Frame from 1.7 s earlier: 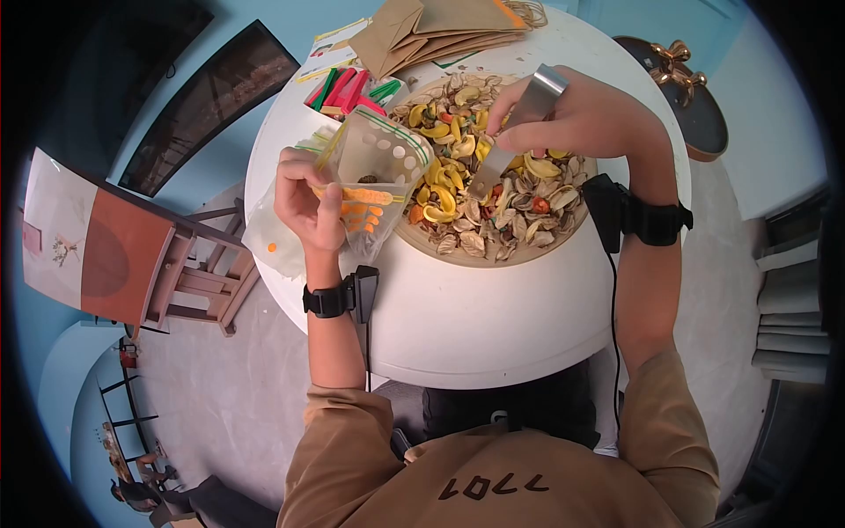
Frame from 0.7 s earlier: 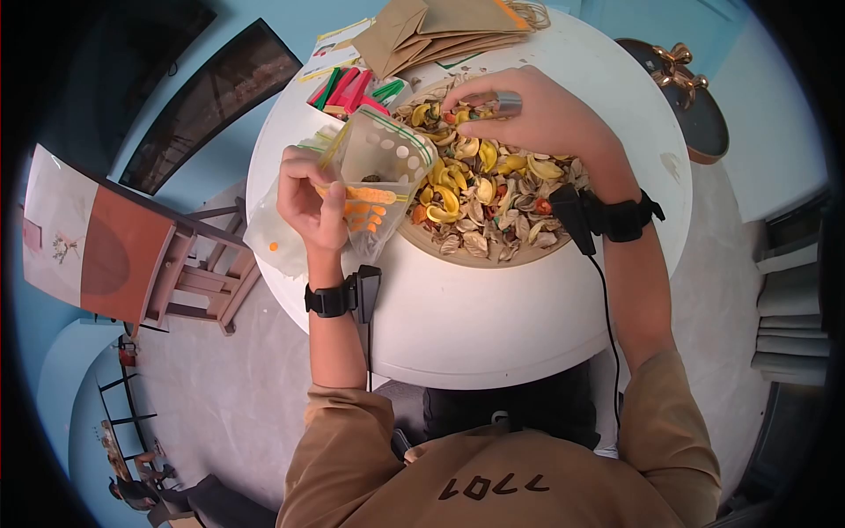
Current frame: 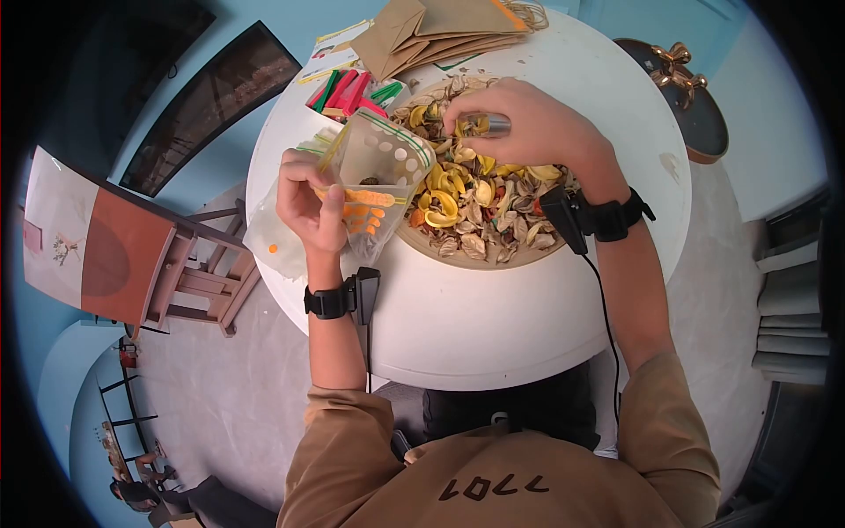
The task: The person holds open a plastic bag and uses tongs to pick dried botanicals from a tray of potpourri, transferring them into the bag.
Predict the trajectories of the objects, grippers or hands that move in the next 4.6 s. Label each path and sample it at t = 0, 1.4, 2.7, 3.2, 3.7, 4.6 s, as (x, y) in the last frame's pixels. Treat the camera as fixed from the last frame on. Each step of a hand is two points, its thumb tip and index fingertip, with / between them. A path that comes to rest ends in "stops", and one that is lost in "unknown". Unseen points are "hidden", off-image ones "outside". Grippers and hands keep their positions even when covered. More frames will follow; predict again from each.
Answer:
metal tongs: (481, 125) (481, 83) (490, 86) (490, 85) (493, 89) (512, 67)
right hand: (474, 140)/(459, 125) (488, 68)/(474, 76) (474, 92)/(482, 87) (481, 90)/(486, 82) (481, 100)/(473, 92) (518, 54)/(502, 51)

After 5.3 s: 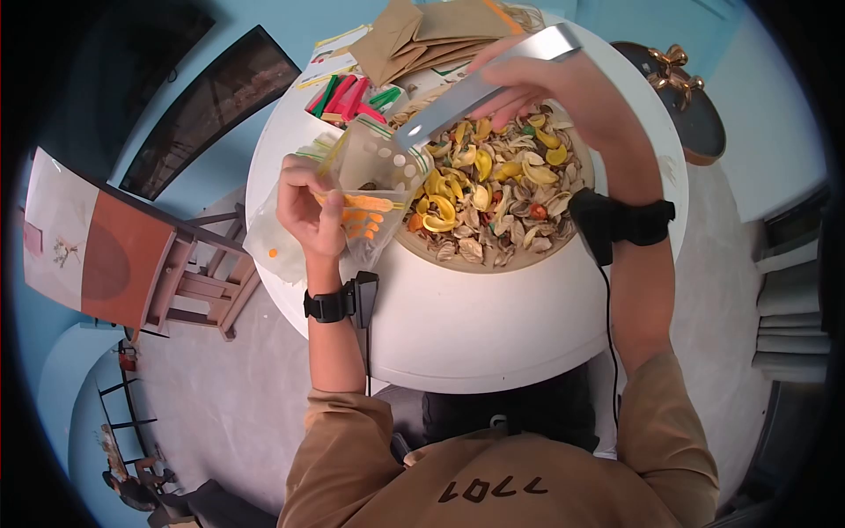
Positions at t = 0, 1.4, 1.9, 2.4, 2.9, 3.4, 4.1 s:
metal tongs: (483, 84) (575, 77) (571, 78) (551, 82) (563, 80) (569, 91) (555, 92)
right hand: (494, 69)/(472, 65) (573, 60)/(577, 71) (570, 66)/(584, 73) (545, 78)/(564, 78) (558, 72)/(573, 70) (560, 72)/(559, 70) (542, 77)/(545, 79)

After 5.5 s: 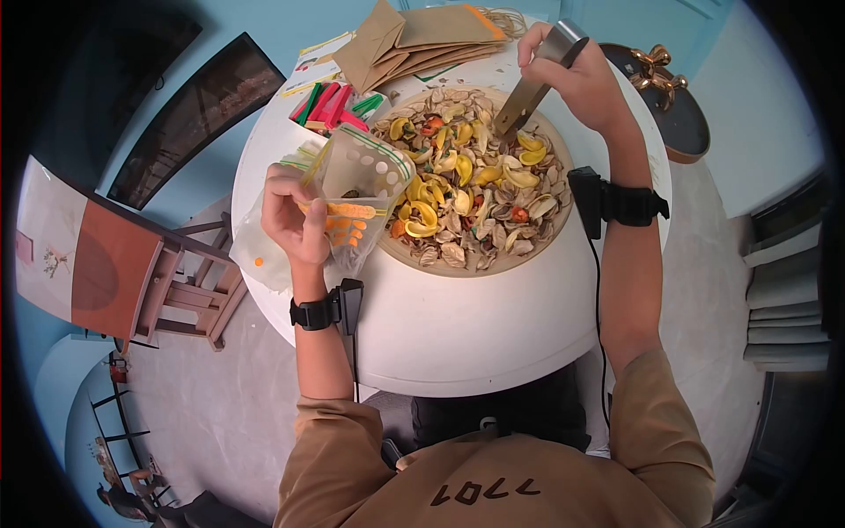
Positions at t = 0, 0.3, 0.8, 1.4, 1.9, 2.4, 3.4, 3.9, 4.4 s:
clear zip bag with orange print: (354, 193) (353, 193) (354, 193) (352, 191) (347, 198) (338, 196) (294, 198) (306, 198) (312, 195)
metal tongs: (540, 82) (539, 82) (547, 71) (525, 68) (430, 120) (492, 65) (494, 120) (523, 113) (538, 106)
left hand: (320, 197)/(306, 197) (320, 197)/(305, 197) (319, 196)/(305, 197) (321, 200)/(304, 197) (322, 200)/(304, 199) (304, 199)/(288, 199) (241, 211)/(237, 214) (254, 204)/(247, 210) (260, 203)/(252, 208)
right hand: (529, 66)/(529, 66) (531, 65)/(530, 67) (550, 49)/(550, 47) (529, 45)/(530, 44) (419, 108)/(418, 105) (506, 35)/(499, 36) (493, 21)/(509, 66) (517, 24)/(547, 68) (542, 23)/(565, 63)

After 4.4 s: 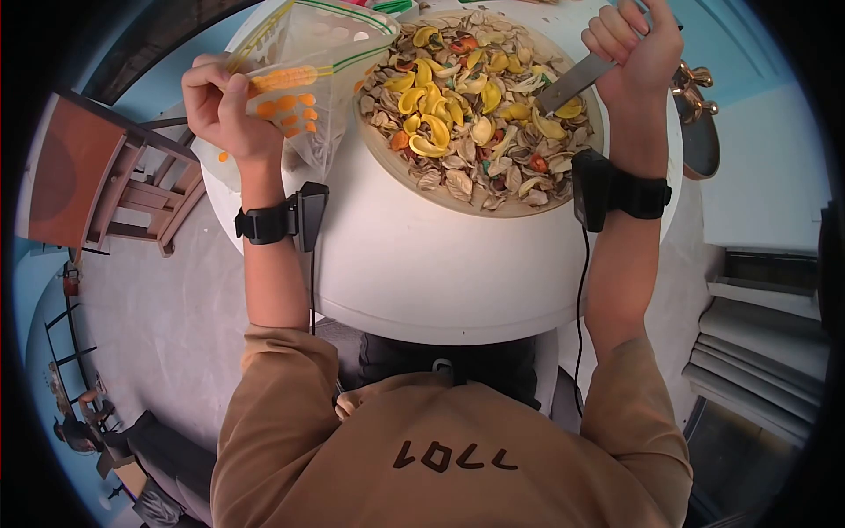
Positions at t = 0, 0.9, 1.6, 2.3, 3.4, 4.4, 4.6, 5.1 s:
metal tongs: (601, 63) (574, 33) (587, 56) (597, 60) (585, 45) (518, 80) (510, 72) (542, 47)
right hand: outside/(646, 39) (580, 18)/outside (575, 65)/(568, 44) (567, 83)/(562, 59) (560, 41)/(563, 28) (481, 97)/(479, 80) (476, 86)/(475, 69) (515, 52)/(510, 36)

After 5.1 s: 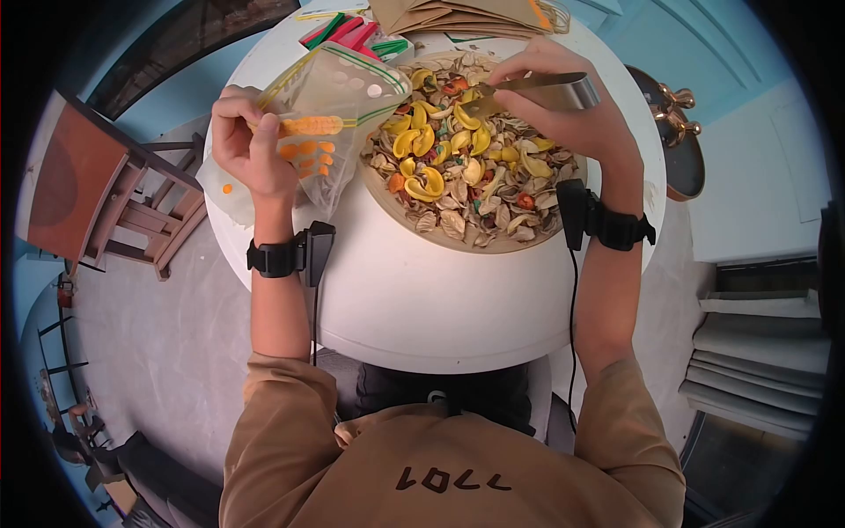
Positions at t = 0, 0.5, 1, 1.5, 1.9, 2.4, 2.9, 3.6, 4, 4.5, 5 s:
clear zip bag with orange print: (329, 119) (330, 117) (334, 119) (338, 120) (341, 120) (347, 124) stops
metal tongs: (528, 92) (512, 103) (507, 102) (507, 102) (533, 87) (530, 77) (514, 99) (508, 100) (523, 94) (516, 98) (510, 100)
left hand: (271, 116)/(257, 118) (272, 114)/(259, 118) (283, 112)/(267, 116) (291, 112)/(274, 116) (295, 113)/(279, 115) (305, 116)/(289, 115) stops
right hand: (504, 98)/(500, 83) (476, 108)/(472, 99) (476, 109)/(470, 102) (472, 112)/(467, 105) (508, 86)/(500, 82) (517, 67)/(507, 60) (486, 104)/(481, 98) (480, 105)/(476, 101) (493, 98)/(487, 99) (487, 105)/(482, 100) (479, 105)/(475, 103)

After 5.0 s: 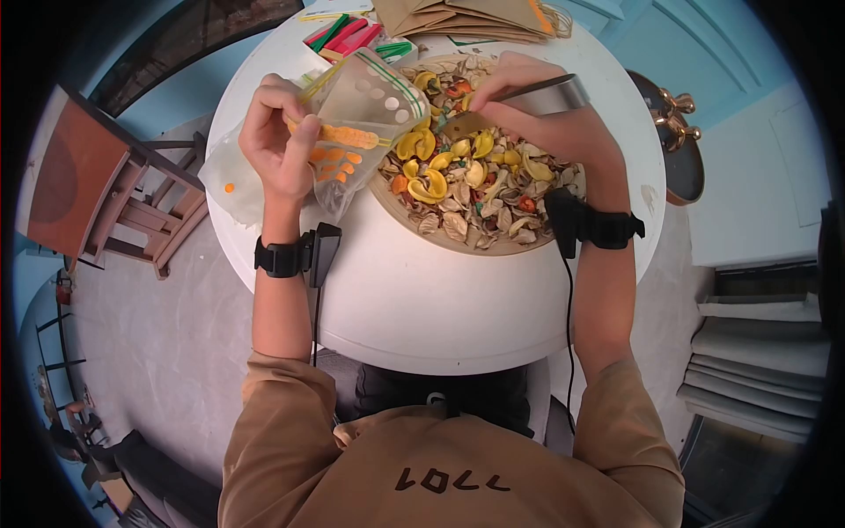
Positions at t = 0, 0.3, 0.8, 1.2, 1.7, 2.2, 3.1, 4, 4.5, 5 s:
metal tongs: (516, 106) (545, 92) (521, 85) (553, 68) (546, 77) (554, 90) (536, 78) (537, 81) (535, 90) (557, 122)
right hand: (486, 110)/(482, 107) (525, 85)/(516, 80) (501, 75)/(492, 67) (554, 51)/(543, 37) (527, 70)/(529, 51) (538, 82)/(538, 73) (522, 68)/(518, 63) (526, 68)/(523, 67) (522, 76)/(521, 77) (540, 110)/(538, 99)

